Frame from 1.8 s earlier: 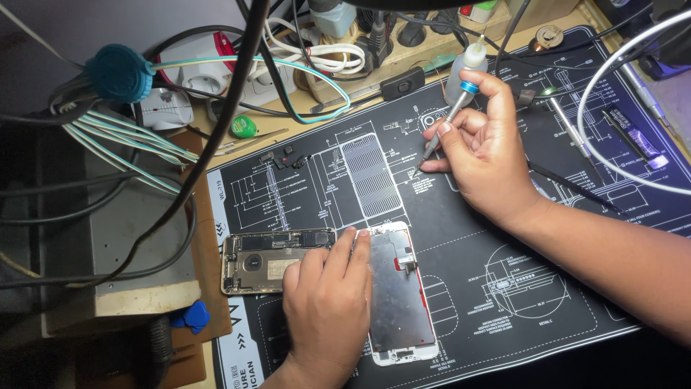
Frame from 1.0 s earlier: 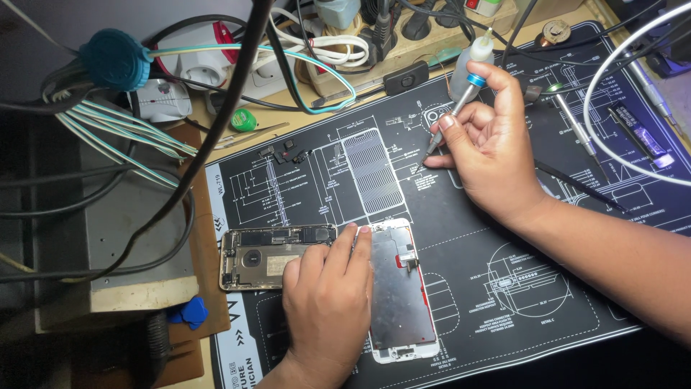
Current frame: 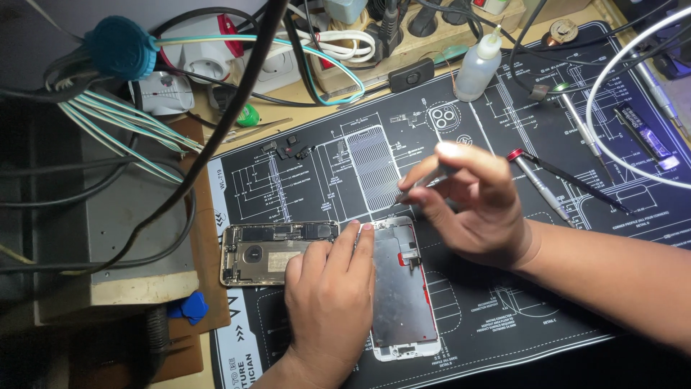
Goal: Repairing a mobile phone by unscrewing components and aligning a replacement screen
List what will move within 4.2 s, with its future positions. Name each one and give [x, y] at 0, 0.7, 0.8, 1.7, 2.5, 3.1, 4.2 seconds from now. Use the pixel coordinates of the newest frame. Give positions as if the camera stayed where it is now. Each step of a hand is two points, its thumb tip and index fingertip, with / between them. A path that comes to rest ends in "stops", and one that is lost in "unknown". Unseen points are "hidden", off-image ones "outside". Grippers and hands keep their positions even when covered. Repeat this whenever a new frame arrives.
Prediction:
silver screwdriver with blue cap: [428, 179] [387, 215] [386, 217] hidden hidden hidden [483, 110]
right hand: [419, 198]/[444, 154] [396, 223]/[391, 198] [396, 224]/[389, 201] [387, 240]/[369, 224] [391, 244]/[378, 225] [394, 228]/[383, 220] [474, 116]/[520, 60]

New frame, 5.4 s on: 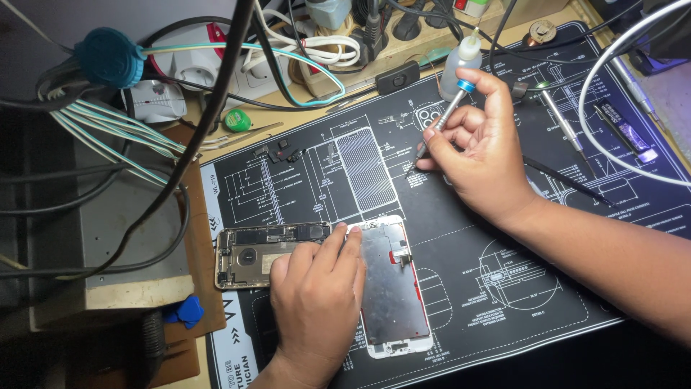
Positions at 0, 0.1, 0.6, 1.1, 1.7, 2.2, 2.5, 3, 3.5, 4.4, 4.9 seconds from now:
silver screwdriver with blue cap: [443, 121] [442, 121] [438, 121] [438, 121] [437, 120] [437, 120] [427, 138] [384, 195] [375, 206] [365, 221] [392, 193]
right hand: [426, 132]/[458, 77] [425, 133]/[459, 76] [422, 135]/[455, 75] [420, 133]/[453, 74] [420, 133]/[452, 74] [419, 134]/[452, 74] [411, 153]/[449, 85] [379, 214]/[389, 169] [378, 218]/[375, 182] [372, 227]/[364, 207] [377, 227]/[359, 213]

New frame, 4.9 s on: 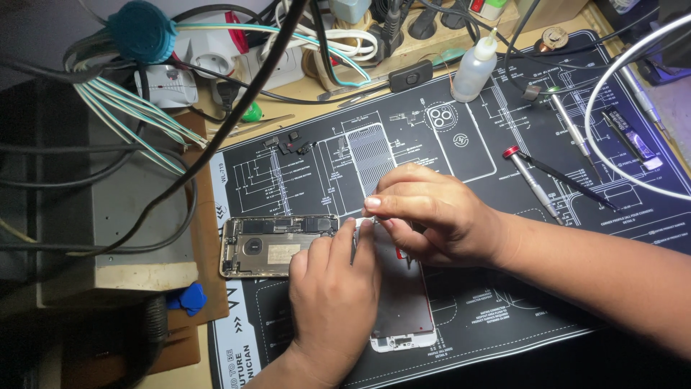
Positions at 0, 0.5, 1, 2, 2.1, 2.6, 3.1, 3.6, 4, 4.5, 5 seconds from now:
silver screwdriver with blue cap: [410, 184] [440, 157] [470, 130] [443, 135] [442, 135] [434, 142] [434, 148] [413, 194] [409, 198] [431, 185] [535, 137]
left hand: [372, 248]/[366, 224] [373, 249]/[368, 227] [372, 246]/[365, 219] [371, 247]/[367, 220] [371, 247]/[367, 220] [371, 248]/[367, 221] [372, 242]/[367, 228] [385, 244]/[378, 238] [385, 243]/[378, 243] stops
right hand: [389, 219]/[373, 203] [382, 220]/[370, 203] [467, 136]/[507, 94] [440, 134]/[458, 87] [440, 135]/[457, 86] [434, 139]/[448, 92] [421, 155]/[443, 102] [408, 210]/[424, 156] [403, 215]/[415, 163] [427, 196]/[432, 143] [543, 148]/[557, 144]

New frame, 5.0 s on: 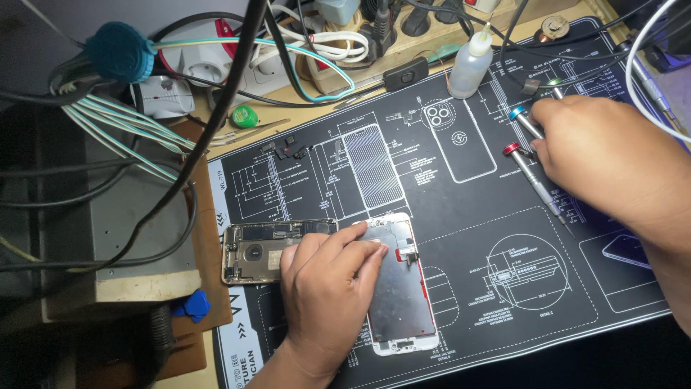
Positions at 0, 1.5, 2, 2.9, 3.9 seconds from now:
silver screwdriver with blue cap: [537, 133] [544, 146] stops
silver screwdriver with red cap: [538, 186] [419, 181] [418, 190] [413, 194] [420, 180]
left hand: [381, 248]/[377, 250] [389, 246]/[386, 248] [389, 246]/[386, 248] [390, 249]/[385, 250] [384, 245]/[371, 238]
right hand: [546, 144]/[560, 139] [408, 203]/[438, 123] [404, 209]/[432, 137] [399, 217]/[421, 150] [406, 201]/[435, 143]

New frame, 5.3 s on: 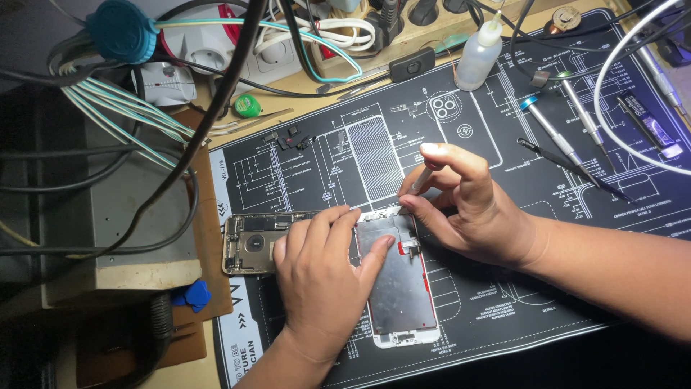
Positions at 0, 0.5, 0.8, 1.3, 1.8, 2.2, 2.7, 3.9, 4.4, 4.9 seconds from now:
silver screwdriver with red cap: [419, 182] [410, 197] [404, 202] [395, 211] [401, 213] [404, 217] [407, 211] [399, 210] [401, 205] [403, 204]
left hand: [389, 237]/[358, 218] [388, 238]/[359, 216] [387, 239]/[360, 216] [388, 238]/[361, 215] [387, 239]/[359, 217] [388, 237]/[360, 216] [384, 241]/[362, 213] [385, 243]/[366, 220] stops
right hand: [408, 206]/[429, 152] [404, 214]/[419, 180] [402, 215]/[414, 187] [406, 222]/[399, 194] [404, 216]/[408, 200] [407, 228]/[416, 212] [416, 219]/[425, 203] [405, 220]/[411, 205] [409, 215]/[414, 191] [410, 218]/[416, 194]

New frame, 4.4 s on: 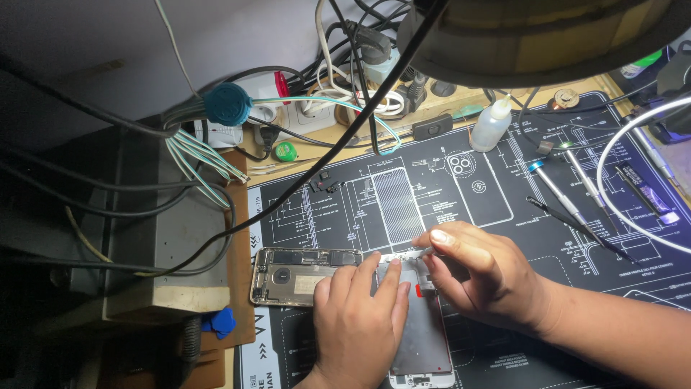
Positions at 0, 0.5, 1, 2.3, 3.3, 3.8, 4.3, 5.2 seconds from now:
silver screwdriver with red cap: [425, 251] [426, 250] [519, 209] [489, 159] [492, 158] [497, 150] [500, 162] [473, 180]
left hand: [406, 284]/[398, 263] [406, 284]/[393, 263] [404, 285]/[395, 263] [405, 283]/[386, 261] [404, 283]/[384, 258] [404, 284]/[383, 258] [404, 284]/[384, 257] [405, 285]/[385, 264]
right hand: [431, 260]/[439, 240] [431, 263]/[440, 242] [508, 220]/[569, 209] [483, 167]/[515, 122] [479, 166]/[513, 126] [486, 157]/[506, 125] [487, 171]/[541, 117] [457, 185]/[448, 178]

